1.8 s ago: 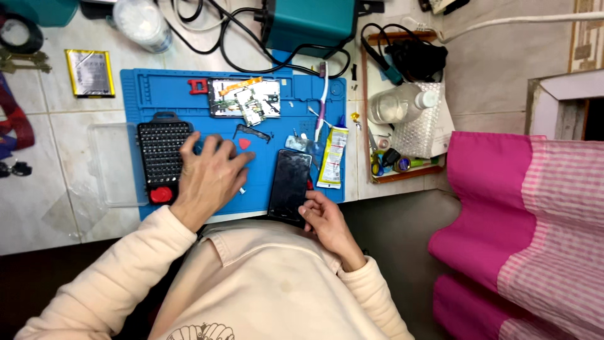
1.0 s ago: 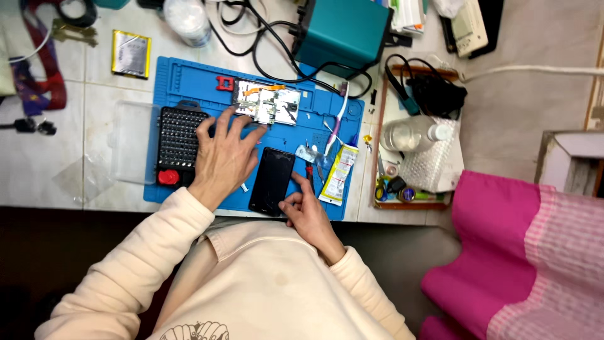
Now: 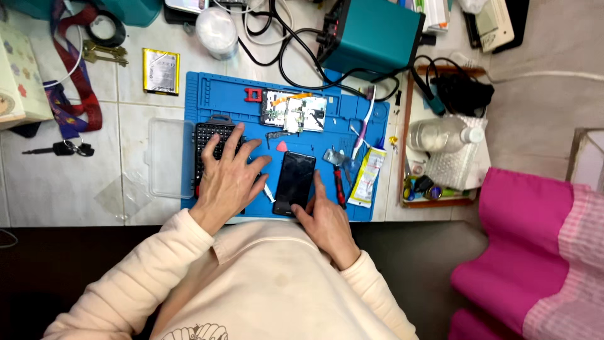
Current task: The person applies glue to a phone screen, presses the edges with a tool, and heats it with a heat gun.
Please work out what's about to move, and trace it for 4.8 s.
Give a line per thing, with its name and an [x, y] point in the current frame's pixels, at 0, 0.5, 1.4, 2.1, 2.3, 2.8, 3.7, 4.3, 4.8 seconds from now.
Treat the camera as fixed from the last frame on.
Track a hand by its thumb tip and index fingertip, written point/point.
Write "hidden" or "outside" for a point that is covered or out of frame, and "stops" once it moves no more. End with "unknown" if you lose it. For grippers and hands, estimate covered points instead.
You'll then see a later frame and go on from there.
left hand: [266, 173]/[266, 160] [270, 174]/[271, 162] [274, 183]/[279, 169] [278, 192]/[280, 156] [277, 213]/[290, 162] [282, 211]/[288, 156] [276, 138]/[355, 152] [308, 96]/[318, 40] outside
right hand: [291, 210]/[317, 172] [291, 208]/[313, 167] [305, 198]/[318, 163] [313, 196]/[328, 165] [303, 198]/[313, 173] [302, 190]/[309, 167] [293, 201]/[288, 143] [393, 138]/[325, 109] unknown

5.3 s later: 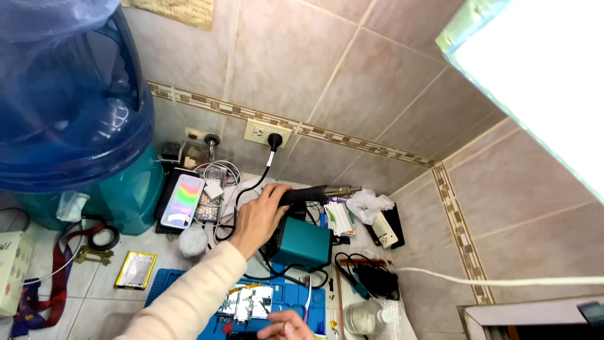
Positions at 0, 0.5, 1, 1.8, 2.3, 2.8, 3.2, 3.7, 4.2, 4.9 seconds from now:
black heat gun: [304, 195] [264, 252] outside outside outside outside stops
left hand: [287, 208]/[287, 189] [297, 273]/[304, 247] outside outside outside outside outside outside outside outside
right hand: [285, 324]/[269, 318] [298, 321]/[285, 295] outside/[388, 338] outside outside outside outside outside outside outside

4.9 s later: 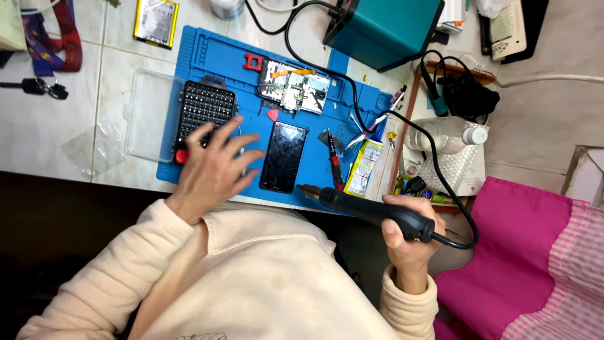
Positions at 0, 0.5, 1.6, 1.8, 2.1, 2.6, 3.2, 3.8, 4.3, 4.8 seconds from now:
black heat gun: [370, 211] [364, 211] [358, 216] [357, 215] [351, 216] [335, 212] [321, 207] [320, 193] [322, 187] [322, 184]
left hand: [259, 171]/[263, 152] [239, 140]/[231, 114] [233, 139]/[230, 116] stops
right hand: [384, 220]/[390, 199] [376, 219]/[382, 197] [367, 228]/[375, 205] [365, 229]/[372, 205] [360, 227]/[367, 205] [342, 223]/[349, 199] [328, 218]/[333, 192] [327, 205]/[335, 179] [331, 196]/[338, 172] [328, 193]/[336, 169]

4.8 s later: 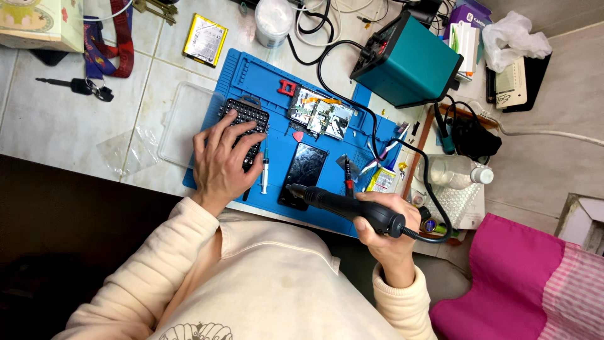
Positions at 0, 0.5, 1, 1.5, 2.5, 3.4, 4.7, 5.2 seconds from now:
black heat gun: [347, 207] [346, 204] [347, 203] [350, 197] [349, 196] [350, 188] [359, 164] [371, 168]
right hand: [354, 216]/[360, 194] [355, 215]/[362, 194] [358, 213]/[365, 192] [358, 210]/[367, 190] [356, 208]/[365, 188] [358, 193]/[361, 174] [364, 168]/[370, 152] [376, 172]/[383, 157]

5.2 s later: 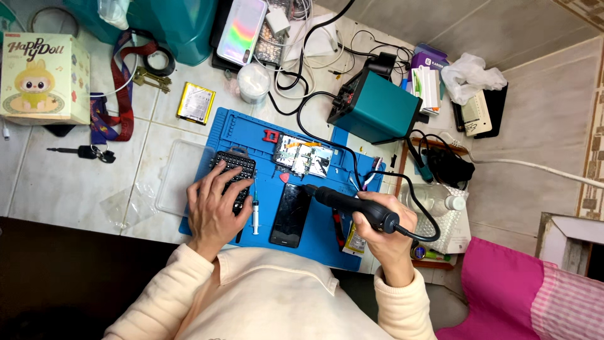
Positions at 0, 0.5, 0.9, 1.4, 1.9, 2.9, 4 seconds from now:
black heat gun: [349, 205] [339, 205] [340, 204] [359, 210] [362, 214] [363, 216] [363, 225]
right hand: [353, 209]/[359, 194] [341, 209]/[346, 193] [344, 209]/[349, 193] [365, 215]/[371, 200] [368, 219]/[376, 204] [370, 223]/[377, 209] [370, 232]/[378, 217]

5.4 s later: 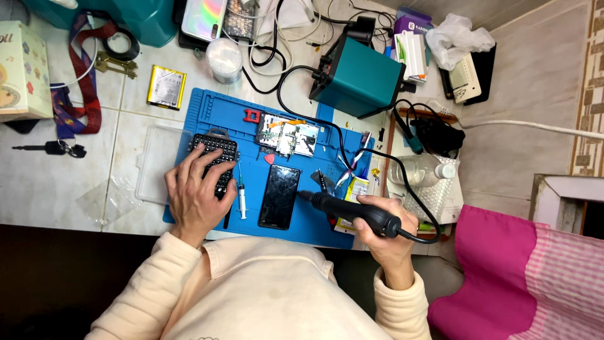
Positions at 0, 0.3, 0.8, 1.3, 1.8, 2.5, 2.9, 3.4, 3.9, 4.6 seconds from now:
black heat gun: [349, 210] [348, 216] [348, 222] [349, 224] [348, 232] [349, 234] [346, 242] [346, 240] [344, 244] [343, 245]
right hand: [355, 215]/[361, 198] [355, 222]/[360, 205] [355, 231]/[360, 212] [356, 234]/[361, 216] [354, 240]/[359, 221] [352, 247]/[356, 224] [349, 252]/[352, 229] [349, 251]/[350, 228] [345, 253]/[348, 228] [345, 255]/[348, 232]

